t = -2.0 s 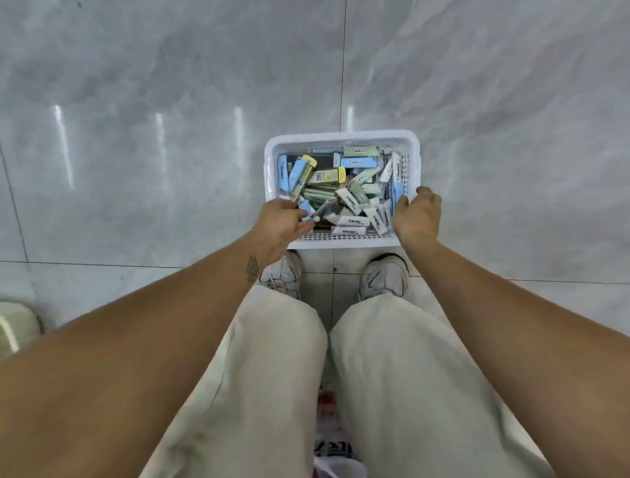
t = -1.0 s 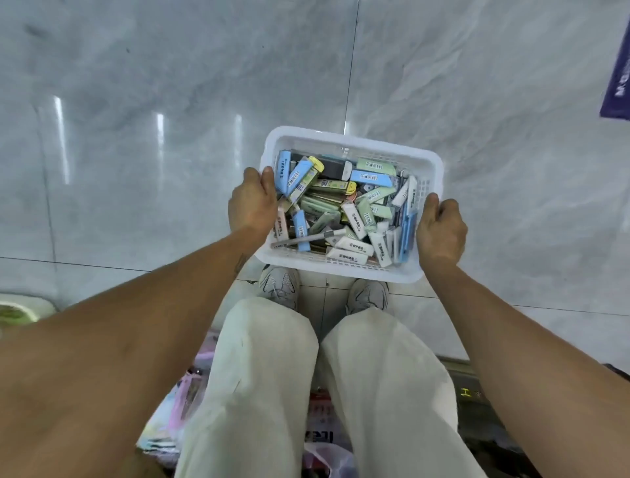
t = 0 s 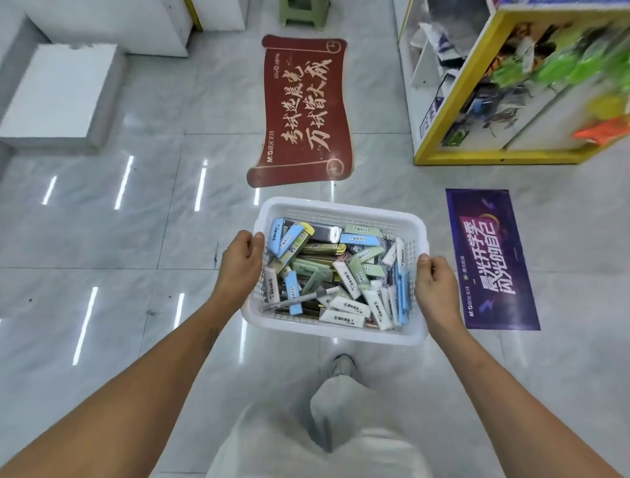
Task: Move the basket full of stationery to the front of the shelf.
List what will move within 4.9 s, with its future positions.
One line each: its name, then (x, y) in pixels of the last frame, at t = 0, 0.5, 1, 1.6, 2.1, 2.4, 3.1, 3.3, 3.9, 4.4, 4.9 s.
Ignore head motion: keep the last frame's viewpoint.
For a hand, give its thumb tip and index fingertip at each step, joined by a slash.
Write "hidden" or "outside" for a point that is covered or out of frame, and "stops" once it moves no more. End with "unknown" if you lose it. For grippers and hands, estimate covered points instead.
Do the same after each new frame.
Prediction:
white plastic basket of stationery: (337, 271) (339, 103) outside outside outside outside outside outside outside outside outside
left hand: (259, 231)/(257, 252) (265, 50)/(265, 67) outside outside outside outside outside outside outside outside outside
right hand: (425, 254)/(420, 273) (418, 65)/(413, 88) outside outside outside outside outside outside outside outside outside

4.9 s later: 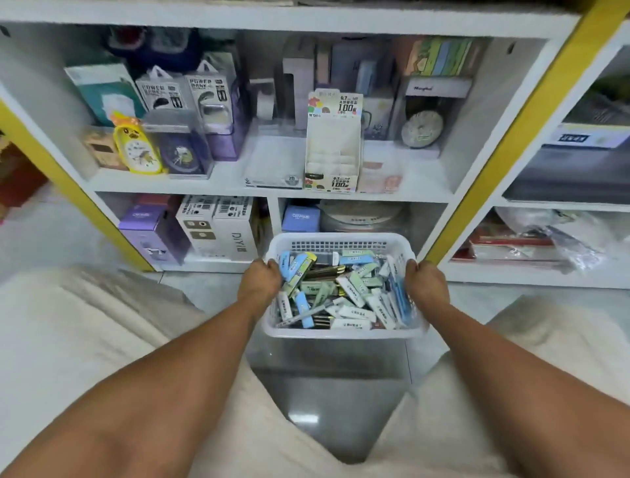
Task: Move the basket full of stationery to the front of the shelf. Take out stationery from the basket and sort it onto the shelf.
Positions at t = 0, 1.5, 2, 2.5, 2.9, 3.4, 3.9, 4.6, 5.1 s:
white plastic basket of stationery: (343, 286) (330, 319) stops
bunch of pencil lead cases: hidden hidden hidden (330, 318) (329, 313) (329, 304) (338, 249) (319, 159) (282, 137)
yellow-capped pencil lead case: hidden hidden hidden hidden hidden hidden (353, 252) (347, 143) (327, 120)
yellow-capped pencil lead case: hidden hidden hidden hidden hidden hidden hidden (331, 154) (292, 132)
slim white and grey pen: hidden hidden hidden hidden hidden hidden (327, 254) (308, 172) (274, 149)
left hand: (272, 260)/(269, 272) (313, 326)/(305, 297) (327, 332)/(318, 308) (321, 336)/(320, 316) (316, 330)/(321, 306) (328, 317)/(338, 300) (351, 249)/(356, 234) (329, 143)/(331, 143) (290, 124)/(289, 122)
right hand: (415, 259)/(416, 273) (355, 322)/(354, 304) (354, 320)/(354, 307) (355, 319)/(353, 306) (364, 317)/(358, 298) (364, 306)/(354, 299) (366, 239)/(357, 235) (359, 126)/(357, 118) (339, 110)/(333, 102)

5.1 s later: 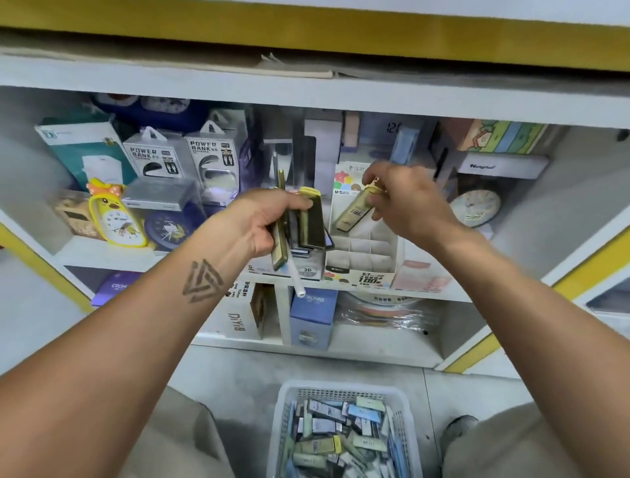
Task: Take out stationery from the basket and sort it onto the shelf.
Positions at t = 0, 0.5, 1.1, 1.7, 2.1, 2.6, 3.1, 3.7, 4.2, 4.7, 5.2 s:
bunch of pencil lead cases: (298, 227) (300, 234) (309, 225) (293, 220) (296, 225) (300, 226) (318, 230) (310, 227) (313, 229) (320, 233) (302, 229)
yellow-capped pencil lead case: (358, 207) (342, 218) (340, 215) (337, 212) (337, 212) hidden hidden hidden hidden hidden hidden
yellow-capped pencil lead case: (311, 218) (314, 219) (329, 207) (351, 201) (341, 205) (337, 206) (340, 204) (345, 201) stops
pink-capped pencil lead case: hidden hidden hidden (308, 213) (309, 217) (315, 218) (344, 223) (365, 215) stops
white-capped pencil lead case: hidden hidden hidden hidden hidden hidden hidden (322, 222) (323, 225) (339, 235) (378, 217)
slim white and grey pen: (286, 241) (288, 251) (307, 243) (289, 245) (287, 247) (293, 249) (312, 252) (304, 250) (304, 251) (308, 260) (296, 252)
left hand: (310, 210)/(309, 209) (315, 215)/(313, 212) (328, 200)/(330, 203) (304, 201)/(301, 200) (306, 204)/(302, 202) (312, 206)/(307, 204) (341, 209)/(344, 207) (324, 214)/(326, 212) (325, 218)/(327, 214) (344, 225)/(345, 215) (315, 222)/(322, 225)
right hand: (374, 194)/(367, 183) (362, 200)/(349, 203) (345, 199)/(350, 190) (367, 191)/(357, 173) (354, 202)/(358, 187) (354, 199)/(354, 194) (344, 210)/(344, 193) (378, 197)/(378, 193) (351, 272)/(355, 265) (347, 198)/(351, 199) (382, 199)/(390, 196)

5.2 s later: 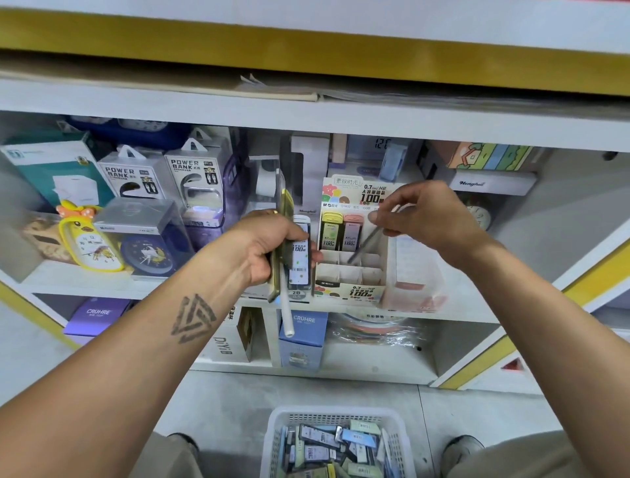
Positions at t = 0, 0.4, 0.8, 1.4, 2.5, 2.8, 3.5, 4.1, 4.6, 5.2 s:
bunch of pencil lead cases: (289, 251) (307, 255) (310, 257) (309, 258) (324, 272) (308, 275) (305, 274) (309, 257) (274, 233) (330, 249)
white-capped pencil lead case: (368, 238) (377, 225) (373, 235) hidden hidden hidden hidden hidden hidden hidden
white-capped pencil lead case: (300, 252) (318, 257) (323, 259) (368, 226) (372, 235) (373, 237) hidden hidden hidden hidden
white-capped pencil lead case: hidden hidden hidden hidden (346, 226) (362, 212) (381, 227) hidden hidden (373, 235)
slim white and grey pen: (283, 276) (300, 284) (301, 286) (305, 287) (302, 313) (284, 317) (301, 301) (323, 286) (333, 280) (428, 213)
small blue lead case: hidden hidden hidden (322, 263) (333, 292) (317, 297) (319, 273) (321, 254) (288, 228) (344, 247)
left hand: (303, 243)/(310, 246) (324, 250)/(329, 248) (330, 252)/(333, 250) (329, 243)/(332, 234) (356, 282)/(362, 267) (338, 284)/(343, 278) (352, 245)/(339, 253) (320, 236)/(324, 232) (279, 213)/(286, 208) (341, 230)/(347, 225)
right hand: (371, 218)/(379, 215) (385, 206)/(390, 205) (377, 213)/(378, 211) (385, 196)/(388, 196) (349, 199)/(356, 216) (390, 197)/(386, 192) (381, 209)/(397, 208) (332, 236)/(343, 241) (332, 287)/(309, 236) (441, 189)/(439, 170)

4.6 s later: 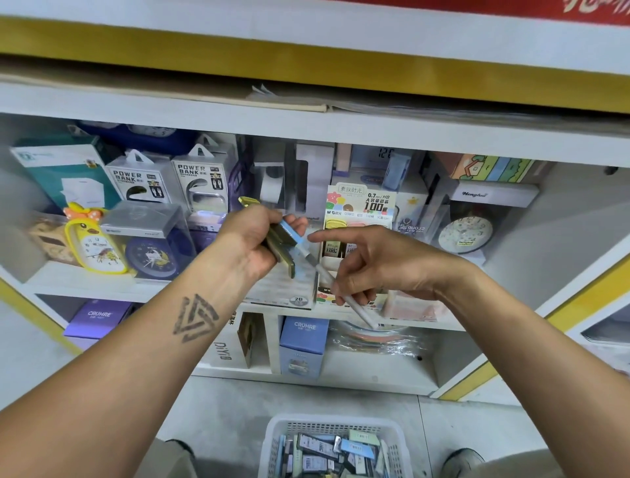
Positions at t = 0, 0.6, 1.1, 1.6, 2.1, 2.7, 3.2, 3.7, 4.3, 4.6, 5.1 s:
bunch of pencil lead cases: (279, 239) (333, 256) (347, 262) (344, 262) (340, 263) (294, 256) (216, 259) (186, 264) (205, 257) (203, 236) (204, 255)
slim white and grey pen: (337, 288) (432, 223) (405, 231) (396, 234) (394, 233) hidden hidden hidden hidden hidden hidden
small blue lead case: (292, 235) (347, 255) (358, 263) (356, 265) (353, 263) (319, 235) (279, 253) (244, 268) (245, 280) stops
small blue lead case: hidden (339, 281) (349, 289) (346, 291) (344, 289) (309, 276) (257, 281) (205, 286) (222, 279) (231, 266) (274, 241)
yellow-capped pencil lead case: hidden hidden hidden hidden hidden hidden hidden hidden hidden (202, 225) (208, 249)
left hand: (284, 219)/(291, 215) (345, 237)/(351, 233) (357, 245)/(364, 240) (354, 248)/(362, 243) (351, 247)/(359, 241) (300, 240)/(313, 236) (223, 244)/(228, 228) (193, 248)/(200, 233) (208, 234)/(211, 223) (214, 214)/(210, 201) (225, 236)/(220, 231)
right hand: (336, 294)/(313, 243) (445, 199)/(442, 181) (419, 213)/(414, 206) (405, 215)/(401, 217) (390, 254)/(397, 233) (335, 241)/(335, 233) (291, 244)/(276, 227) (250, 261)/(238, 250) (231, 258)/(227, 261) (233, 282)/(231, 268) (269, 259)/(274, 239)

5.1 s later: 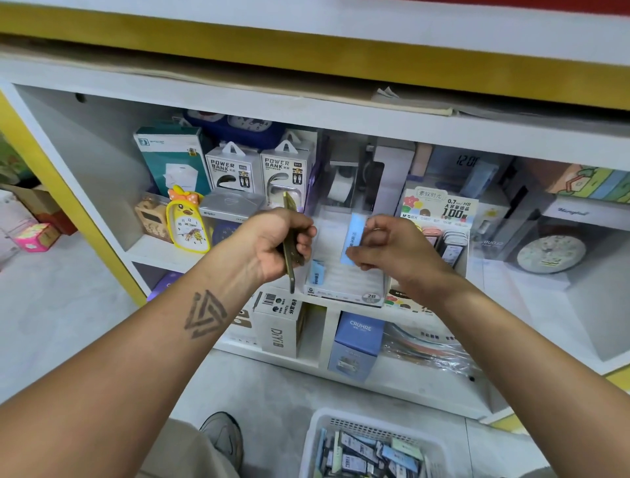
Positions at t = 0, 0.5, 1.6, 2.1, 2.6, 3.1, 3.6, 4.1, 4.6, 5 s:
bunch of pencil lead cases: (290, 244) (279, 260) (365, 271) hidden hidden hidden hidden hidden hidden hidden
small blue lead case: (353, 239) (329, 258) hidden hidden hidden hidden (316, 263) stops
yellow-capped pencil lead case: (294, 239) (281, 248) (395, 256) (423, 235) (411, 230) (412, 236) hidden hidden hidden hidden
yellow-capped pencil lead case: hidden hidden (357, 279) (357, 273) (375, 265) (424, 240) (411, 243) (407, 245) (405, 244) hidden
left hand: (310, 229)/(308, 224) (303, 235)/(302, 240) (411, 262)/(411, 251) (409, 218)/(391, 237) (394, 257)/(394, 236) (391, 269)/(384, 252) (390, 281)/(388, 273) (390, 275)/(388, 267) (371, 447)/(363, 437) outside
right hand: (348, 255)/(354, 237) (337, 250)/(332, 243) (418, 235)/(412, 223) (438, 225)/(440, 213) (421, 225)/(412, 220) (444, 224)/(447, 221) (430, 234)/(427, 226) (435, 251)/(415, 234) (422, 472)/(412, 467) outside

